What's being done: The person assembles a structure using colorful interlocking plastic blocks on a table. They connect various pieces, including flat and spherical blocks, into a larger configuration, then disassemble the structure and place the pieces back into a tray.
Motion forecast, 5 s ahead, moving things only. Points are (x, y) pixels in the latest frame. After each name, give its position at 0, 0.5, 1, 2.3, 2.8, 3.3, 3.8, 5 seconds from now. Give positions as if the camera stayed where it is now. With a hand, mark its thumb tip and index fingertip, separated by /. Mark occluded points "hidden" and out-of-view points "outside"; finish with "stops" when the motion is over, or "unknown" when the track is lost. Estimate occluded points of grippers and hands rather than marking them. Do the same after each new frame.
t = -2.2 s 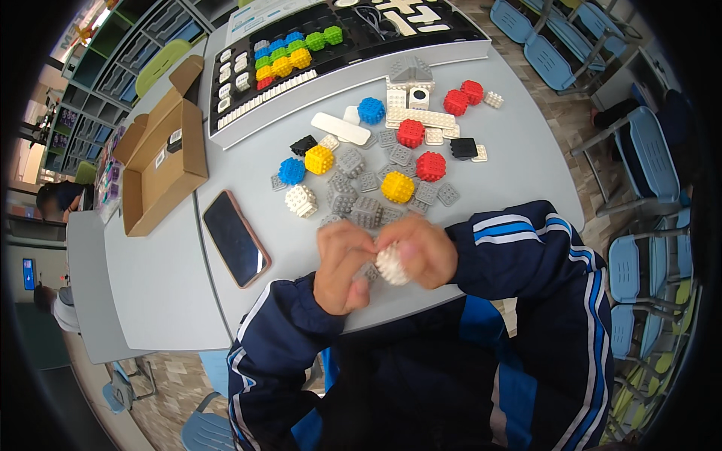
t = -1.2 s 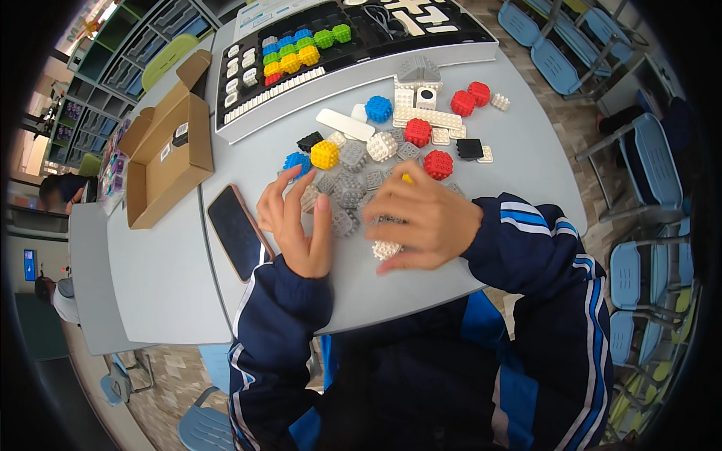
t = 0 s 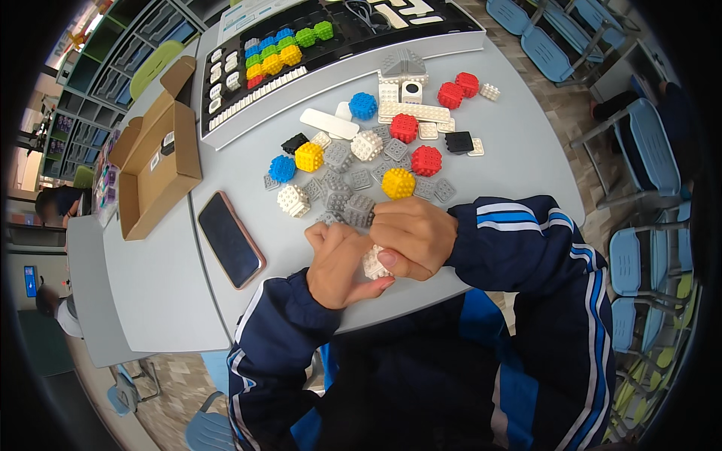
white studded ball block: (367, 145) (367, 145) (367, 145) (367, 145) (367, 145) (332, 135) (314, 122) (312, 128)
white studded ball block: (378, 263) (369, 272) (317, 184) (280, 174) (268, 164) (258, 157) (240, 164) (239, 162)
white ball block with plate: (293, 200) (293, 200) (293, 200) (293, 200) (293, 200) (262, 200) (255, 196) (255, 196)
red studded ball block: (425, 160) (425, 160) (425, 160) (435, 161) (431, 156) hidden hidden (389, 122)
red studded ball block: (404, 127) (404, 127) (404, 127) (409, 151) (406, 148) (375, 133) (360, 115) (363, 116)
yellow studded ball block: (398, 183) (398, 183) (398, 183) (398, 183) (389, 191) (332, 164) (307, 148) (286, 155)
yellow studded ball block: (309, 157) (309, 157) (309, 157) (282, 138) (266, 137) (259, 136) (240, 140) (235, 142)
blue studded ball block: (282, 169) (282, 169) (282, 169) (261, 164) (245, 160) (240, 158) (222, 166) (221, 165)
blue studded ball block: (362, 106) (362, 106) (362, 106) (362, 106) (362, 106) (358, 91) (356, 82) (357, 79)
pair of red ball blocks: (458, 90) (458, 90) (458, 90) (423, 103) (424, 102) (429, 94) (434, 92) (435, 89)
long white studded plate: (415, 112) (415, 112) (415, 112) (402, 129) (396, 127) (366, 113) hidden (368, 101)
smooth white rounded strip: (329, 124) (329, 124) (329, 124) (329, 124) (329, 124) (308, 113) hidden (307, 109)
small white square plate: hidden (396, 238) (366, 182) (367, 189) (367, 194) hidden hidden (300, 177)
black square block: (294, 143) (294, 143) (294, 143) (274, 123) (261, 119) stops
gray studded block cluster: (345, 202) (345, 202) (345, 202) (312, 185) (300, 184) hidden hidden (269, 151)
left hand: (387, 280)/(375, 241) (384, 288)/(377, 249) (331, 203)/(308, 176) (336, 199)/(294, 159) (398, 241)/(380, 179) (350, 173)/(317, 128) (324, 141)/(294, 110) (372, 217)/(367, 192)
right hand: (378, 258)/(386, 246) (391, 233)/(386, 245) (369, 194)/(361, 176) (420, 187)/(418, 102) (419, 222)/(390, 151) (363, 176)/(348, 120) (338, 144)/(352, 94) (388, 199)/(394, 187)

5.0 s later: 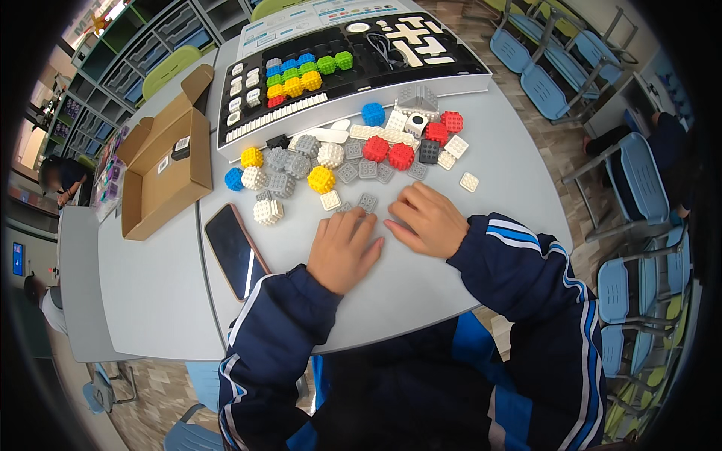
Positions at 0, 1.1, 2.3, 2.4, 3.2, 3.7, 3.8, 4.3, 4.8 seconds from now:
left hand: (377, 242)/(375, 218) (371, 302)/(367, 305) (366, 317)/(371, 322) (368, 317)/(372, 322) (372, 314)/(373, 316) (367, 311)/(372, 317) (366, 311)/(372, 316) (369, 308)/(375, 310) (369, 302)/(385, 301)
right hand: (393, 226)/(399, 215) (400, 306)/(406, 300) (410, 321)/(412, 330) (410, 322)/(412, 330) unknown

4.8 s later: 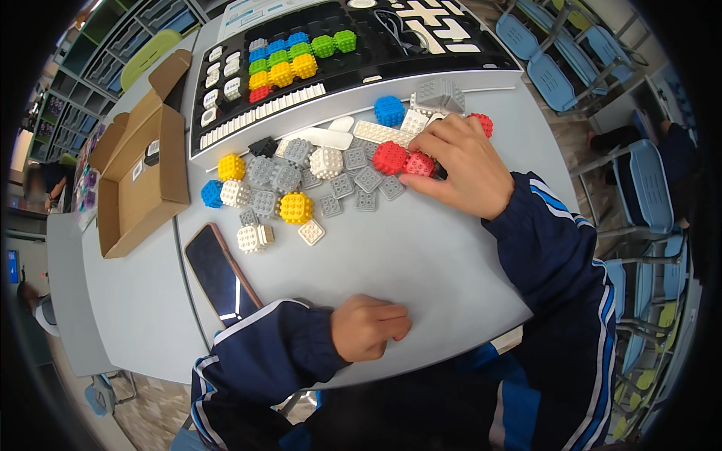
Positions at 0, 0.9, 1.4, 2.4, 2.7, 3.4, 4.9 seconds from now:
red studded ball block: (419, 166) (364, 72) (360, 73) (364, 69) (359, 78) (391, 67) hidden
red studded ball block: (390, 158) (390, 158) (390, 158) (390, 158) (390, 158) (390, 158) (350, 61)
right hand: (413, 179)/(417, 150) (366, 69)/(349, 57) (362, 70)/(348, 59) (398, 67)/(362, 58) (376, 81)/(337, 70) (412, 70)/(384, 72) (353, 67)/(339, 44)

